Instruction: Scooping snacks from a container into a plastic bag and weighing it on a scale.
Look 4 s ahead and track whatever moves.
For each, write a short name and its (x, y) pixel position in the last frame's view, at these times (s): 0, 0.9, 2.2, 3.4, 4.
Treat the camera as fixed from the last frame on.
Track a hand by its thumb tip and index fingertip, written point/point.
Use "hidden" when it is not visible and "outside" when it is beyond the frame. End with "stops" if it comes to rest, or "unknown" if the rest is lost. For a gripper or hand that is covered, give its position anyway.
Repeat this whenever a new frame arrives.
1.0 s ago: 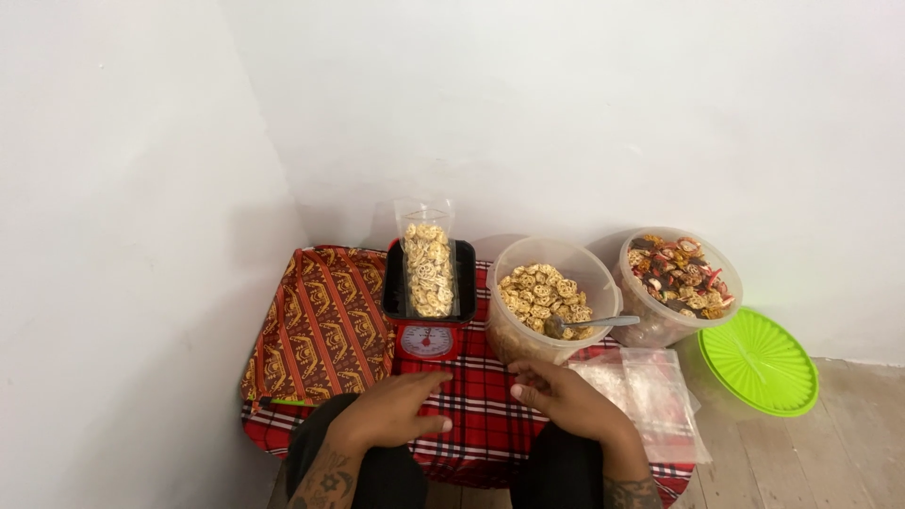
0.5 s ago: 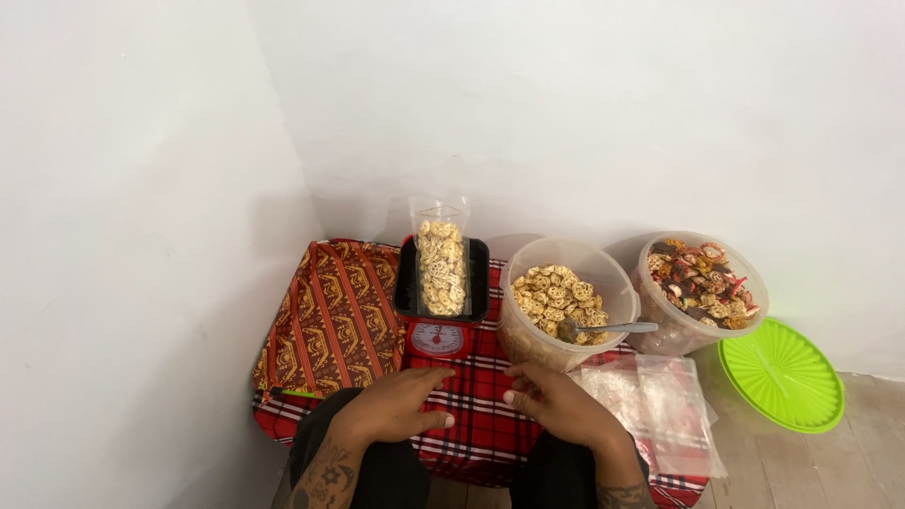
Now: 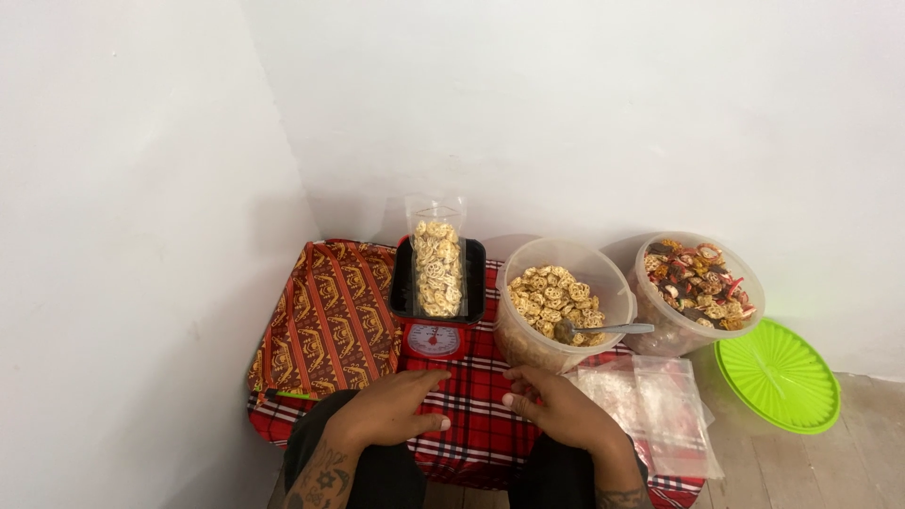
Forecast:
clear plastic bag of wheel-shaped snacks: (438, 263) (438, 263) (438, 263) (438, 255) (456, 245)
left hand: (442, 424)/(441, 376) (443, 423)/(442, 375) (437, 399)/(454, 372) (452, 276)/(415, 258) (464, 285)/(437, 243)
right hand: (509, 401)/(508, 382) (511, 401)/(509, 382) (514, 383)/(507, 368) (456, 273)/(469, 257) (486, 264)/(492, 243)

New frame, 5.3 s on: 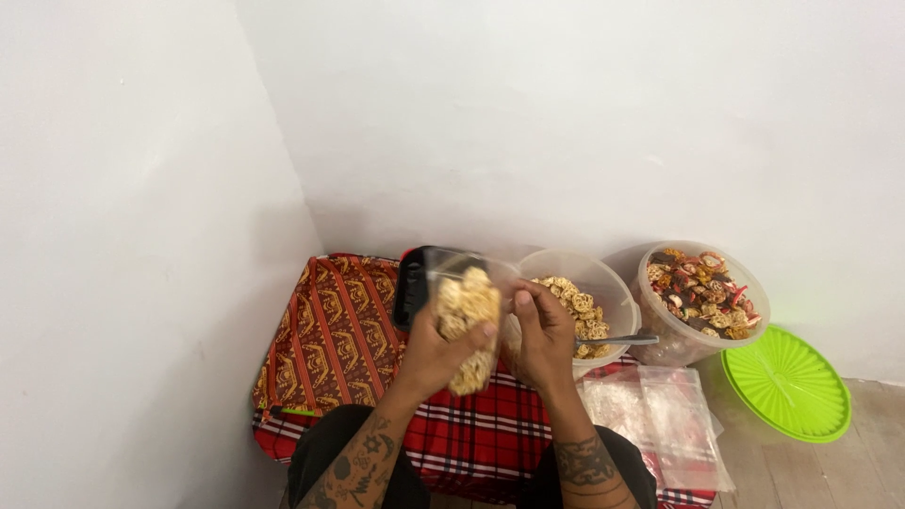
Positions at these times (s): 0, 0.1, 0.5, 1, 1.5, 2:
clear plastic bag of wheel-shaped snacks: (467, 320) (485, 332) (491, 323) (483, 319) (482, 319) (475, 319)
left hand: (497, 334)/(483, 303) (510, 345)/(496, 312) (516, 333)/(497, 298) (515, 326)/(493, 291) (515, 327)/(492, 296) (508, 327)/(484, 293)
right hand: (520, 291)/(508, 283) (525, 296)/(507, 281) (570, 289)/(552, 275) (651, 311)/(668, 302) (601, 309)/(612, 299) (587, 312)/(591, 313)

